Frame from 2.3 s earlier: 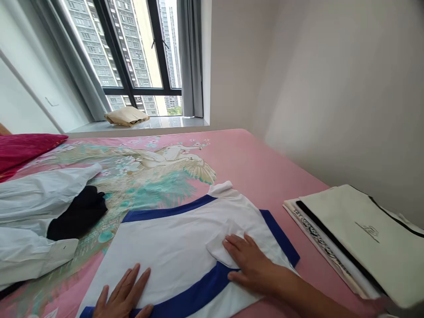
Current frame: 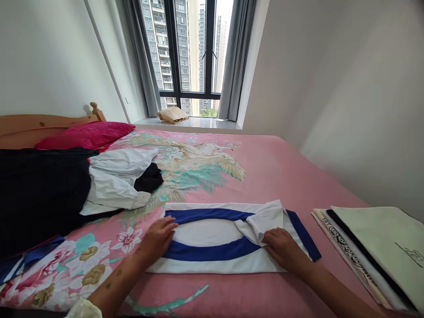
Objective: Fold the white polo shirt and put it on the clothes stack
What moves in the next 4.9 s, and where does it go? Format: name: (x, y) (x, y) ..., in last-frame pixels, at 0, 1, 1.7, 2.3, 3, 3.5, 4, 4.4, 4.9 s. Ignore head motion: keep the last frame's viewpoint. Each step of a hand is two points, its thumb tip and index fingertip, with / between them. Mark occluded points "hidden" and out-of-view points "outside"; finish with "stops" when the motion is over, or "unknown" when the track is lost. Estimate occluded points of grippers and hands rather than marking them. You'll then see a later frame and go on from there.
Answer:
white polo shirt with blue collar: (229, 237) (228, 240) (231, 239) (228, 239) (224, 227) (221, 227) (222, 231) stops
left hand: (173, 231)/(179, 226) (164, 225)/(171, 225) (176, 231)/(179, 219) (194, 217)/(191, 204) (259, 206)/(262, 207) (262, 232)/(267, 235) (263, 249)/(275, 247) (245, 237)/(255, 229) (254, 224)/(255, 223)
right hand: (270, 245)/(266, 244) (277, 246)/(271, 240) (278, 247)/(272, 240) (281, 245)/(274, 241) (296, 241)/(287, 237) (273, 225)/(268, 217) (286, 212)/(279, 207) (302, 258)/(284, 242) (299, 232)/(293, 232)

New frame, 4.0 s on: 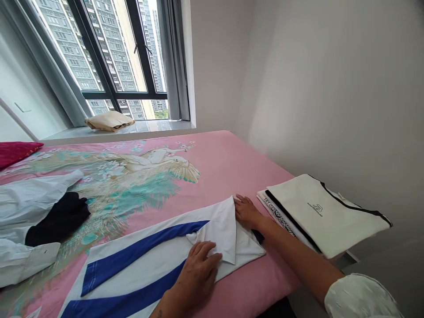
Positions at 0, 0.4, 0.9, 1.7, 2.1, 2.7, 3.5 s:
left hand: (211, 265)/(222, 258) (193, 258)/(201, 245) (199, 240)/(201, 237) (217, 250)/(212, 226) (230, 266)/(226, 234) (209, 260)/(223, 251) (213, 244)/(220, 233)
right hand: (233, 210)/(228, 206) (246, 257)/(229, 248) (239, 233)/(235, 234) (242, 206)/(237, 200) (233, 200)/(235, 202) (239, 213)/(233, 213) (229, 210)/(223, 203)

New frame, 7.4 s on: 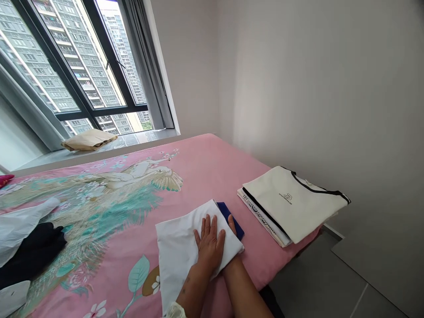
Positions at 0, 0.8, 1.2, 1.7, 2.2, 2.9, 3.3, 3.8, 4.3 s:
left hand: (220, 232)/(215, 218) (224, 241)/(214, 224) (180, 300)/(176, 269) (181, 303)/(177, 274) (178, 305)/(183, 284) (174, 305)/(178, 287) (172, 282)/(177, 260) (176, 299)/(170, 269) (160, 298)/(155, 284)

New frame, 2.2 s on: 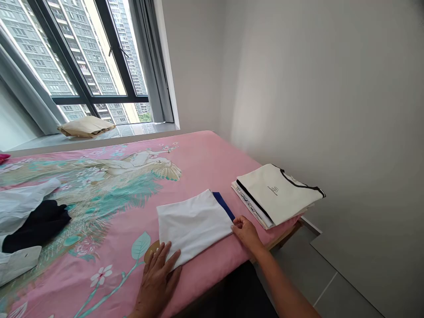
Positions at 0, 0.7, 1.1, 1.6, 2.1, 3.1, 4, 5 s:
white polo shirt with blue collar: (194, 224) (192, 228) (192, 228) (192, 228) (192, 228) (185, 231) (152, 253) (164, 273)
left hand: (175, 267)/(180, 252) (172, 267)/(175, 254) (171, 249)/(176, 233) (173, 263)/(169, 241) (160, 262)/(155, 252) unknown
right hand: (233, 225)/(234, 223) (199, 229)/(195, 219) (187, 216)/(181, 210) (162, 228)/(161, 216) (175, 220)/(172, 214) (157, 260)/(155, 236) (182, 223)/(166, 219) (202, 263)/(197, 258)

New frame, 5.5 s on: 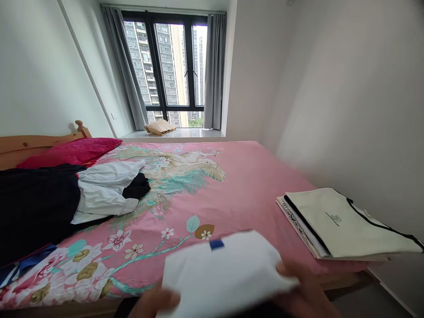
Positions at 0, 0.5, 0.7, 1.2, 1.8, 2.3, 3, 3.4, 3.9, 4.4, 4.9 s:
white polo shirt with blue collar: (224, 272) (219, 217) (220, 227) (221, 242) (220, 238) (221, 235) (220, 238) (221, 241) stops
right hand: (262, 237)/(251, 232) (252, 230)/(246, 220) (250, 240)/(248, 236) (257, 253)/(257, 250) (233, 203)/(231, 201) (233, 201)/(232, 203) (229, 231)/(229, 219) (239, 212)/(239, 216) (237, 206)/(237, 213) (235, 204)/(235, 211) (237, 205)/(237, 217)

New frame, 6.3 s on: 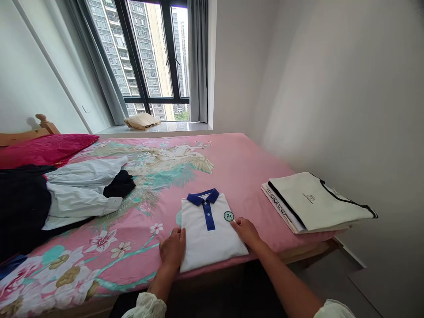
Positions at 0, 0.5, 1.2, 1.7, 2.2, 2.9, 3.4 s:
left hand: (183, 228)/(182, 233) (185, 247)/(180, 246) (201, 251)/(206, 233) (204, 243)/(200, 227) (197, 225)/(190, 214) (191, 211)/(190, 203) (192, 211)/(185, 202)
right hand: (232, 221)/(235, 228) (239, 236)/(243, 244) (221, 250)/(215, 237) (222, 241)/(221, 225) (218, 223)/(222, 212) (219, 208)/(217, 198) (221, 207)/(221, 196)

